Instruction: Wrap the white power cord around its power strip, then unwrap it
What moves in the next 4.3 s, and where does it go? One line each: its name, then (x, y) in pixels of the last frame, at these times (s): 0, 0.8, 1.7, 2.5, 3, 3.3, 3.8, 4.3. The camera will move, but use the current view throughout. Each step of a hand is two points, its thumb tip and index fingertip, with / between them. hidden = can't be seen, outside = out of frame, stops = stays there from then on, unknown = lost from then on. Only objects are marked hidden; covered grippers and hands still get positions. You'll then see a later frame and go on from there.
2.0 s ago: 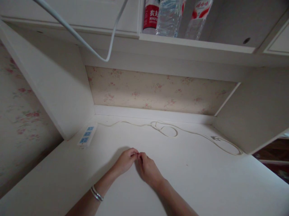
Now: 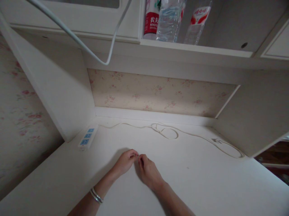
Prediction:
white power strip with blue sockets: (88, 137) (88, 137) (88, 137) (88, 137) (88, 137) (88, 137) (94, 129) hidden
left hand: (137, 156)/(140, 157) (137, 157)/(140, 158) (135, 159)/(138, 162) (135, 159)/(138, 162) (135, 160)/(139, 162) (135, 160)/(139, 163) (101, 133)/(94, 128) unknown

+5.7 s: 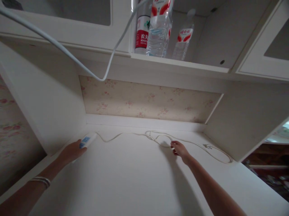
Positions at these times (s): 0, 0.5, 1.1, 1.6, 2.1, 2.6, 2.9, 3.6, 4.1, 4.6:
white power strip with blue sockets: (86, 142) (78, 148) (76, 150) stops
white power cord with plug: (160, 137) (160, 137) (148, 145) (128, 158) (127, 161) (140, 177) (139, 181) (137, 175) (136, 177) (133, 182)
left hand: (87, 147)/(83, 142) (100, 147)/(99, 140) (132, 151)/(128, 139) (110, 142)/(112, 146) (110, 143)/(113, 141) (141, 166)/(145, 147) (139, 155)/(145, 154) (134, 158)/(135, 157) (134, 167)/(137, 167) (126, 160)/(123, 148)
right hand: (172, 143)/(170, 143) (178, 140)/(178, 141) (157, 142)/(162, 138) (160, 147)/(161, 144) (158, 161)/(159, 162) (153, 159)/(147, 155) (152, 142)/(146, 133) (153, 130)/(148, 138) (153, 130)/(149, 135) (136, 162)/(136, 158)

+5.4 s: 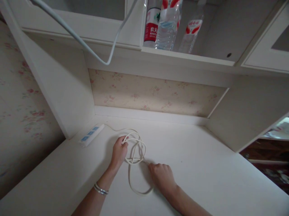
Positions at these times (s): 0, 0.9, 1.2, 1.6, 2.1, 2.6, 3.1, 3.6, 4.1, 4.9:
white power cord with plug: (135, 154) (135, 141) (138, 135) (139, 136) (142, 151) (153, 129) (155, 128) (152, 143) (147, 148) (144, 143)
left hand: (125, 142)/(128, 137) (124, 133)/(123, 140) (138, 121)/(139, 119) (143, 125)/(143, 121) (152, 131)/(149, 139) (138, 137)/(137, 140) (142, 124)/(144, 123) (156, 142)/(159, 139) (146, 131)/(150, 126) (139, 130)/(133, 137)
right hand: (152, 167)/(153, 169) (197, 125)/(197, 128) (180, 139)/(174, 138) (169, 140)/(167, 140) (153, 118)/(153, 132) (182, 102)/(180, 114) (174, 111)/(170, 123) (151, 103)/(150, 118) (153, 123)/(157, 133) (162, 137)/(162, 147)

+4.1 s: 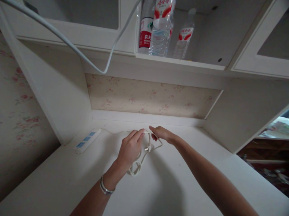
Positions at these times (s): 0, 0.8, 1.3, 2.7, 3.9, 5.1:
white power cord with plug: (144, 153) (141, 147) (154, 144) (146, 155) (147, 144) (145, 141)
left hand: (143, 136)/(146, 130) (136, 135)/(130, 142) (118, 124)/(113, 132) (150, 123)/(156, 132) (140, 135)/(144, 131) (120, 130)/(115, 136)
right hand: (150, 127)/(154, 137) (158, 141)/(159, 151) (197, 138)/(194, 139) (153, 116)/(151, 123) (167, 123)/(166, 123) (178, 138)/(180, 144)

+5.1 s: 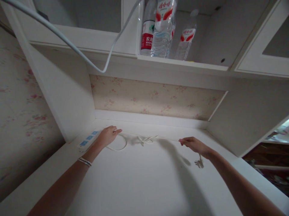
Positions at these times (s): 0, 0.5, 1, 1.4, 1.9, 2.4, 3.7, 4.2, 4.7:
white power cord with plug: (145, 140) (136, 142) (142, 149) (142, 156) (141, 146) (141, 146) (170, 159) (188, 144) (185, 150)
left hand: (121, 130)/(116, 135) (125, 123)/(127, 125) (128, 130)/(130, 128) (153, 147)/(152, 141) (142, 138)/(143, 141) (143, 137)/(145, 135) (128, 126)/(124, 131) (130, 143)/(126, 146) (130, 129)/(127, 135)
right hand: (179, 138)/(181, 144) (171, 153)/(165, 153) (168, 128)/(172, 138) (146, 126)/(146, 134) (148, 131)/(147, 134) (146, 144)/(145, 138) (200, 180)/(180, 164) (205, 130)/(205, 135) (195, 129)/(194, 133)

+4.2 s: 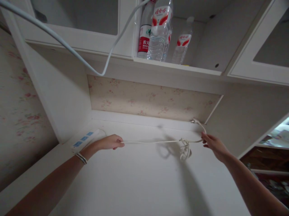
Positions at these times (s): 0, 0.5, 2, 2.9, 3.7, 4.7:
white power cord with plug: (183, 148) (180, 154) (137, 154) (149, 154) (137, 156) (129, 161)
left hand: (125, 145)/(121, 148) (126, 130)/(122, 136) (134, 139)/(138, 139) (121, 130)/(120, 135) unknown
right hand: (201, 133)/(200, 138) (191, 132)/(190, 136) (138, 142)/(137, 136) (178, 182)/(167, 174) (133, 132)/(134, 138) (132, 143)/(132, 148)

